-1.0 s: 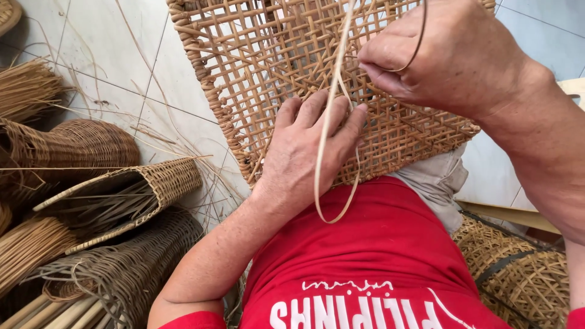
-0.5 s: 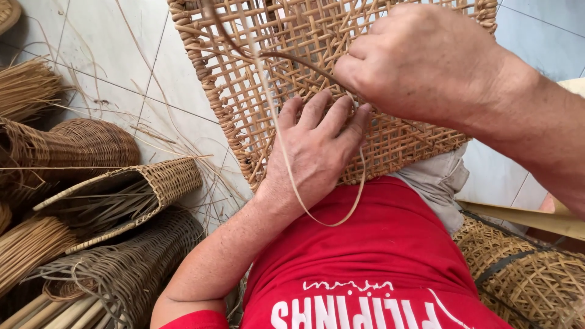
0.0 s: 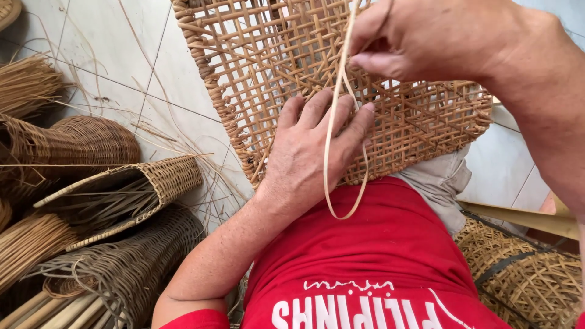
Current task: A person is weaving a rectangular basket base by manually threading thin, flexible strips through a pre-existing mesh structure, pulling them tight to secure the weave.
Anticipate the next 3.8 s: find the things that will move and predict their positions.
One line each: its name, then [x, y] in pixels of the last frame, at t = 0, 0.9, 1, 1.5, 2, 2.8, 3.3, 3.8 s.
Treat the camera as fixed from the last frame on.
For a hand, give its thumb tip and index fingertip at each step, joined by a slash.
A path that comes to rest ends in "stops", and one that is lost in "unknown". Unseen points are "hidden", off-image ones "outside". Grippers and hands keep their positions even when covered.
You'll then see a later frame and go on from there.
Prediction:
thin pale rattan strip: [331, 123] [365, 120] [366, 120] [260, 57] [252, 21] [289, 37] [307, 49] [293, 24]
rectangular woven rattan basket base: [329, 73] [335, 75] [339, 73] [345, 80] stops
left hand: [364, 135]/[369, 106] [372, 140]/[368, 105] [360, 137]/[367, 104] [318, 78]/[318, 75] [340, 77]/[334, 67] [338, 49]/[319, 61] [353, 63]/[331, 76] [348, 55]/[331, 54]
right hand: [357, 65]/[354, 69] [366, 59]/[370, 57] [365, 57]/[374, 59] [366, 59]/[368, 59] [368, 60]/[368, 58] [372, 62]/[368, 62] [373, 64]/[370, 66] [363, 70]/[369, 67]

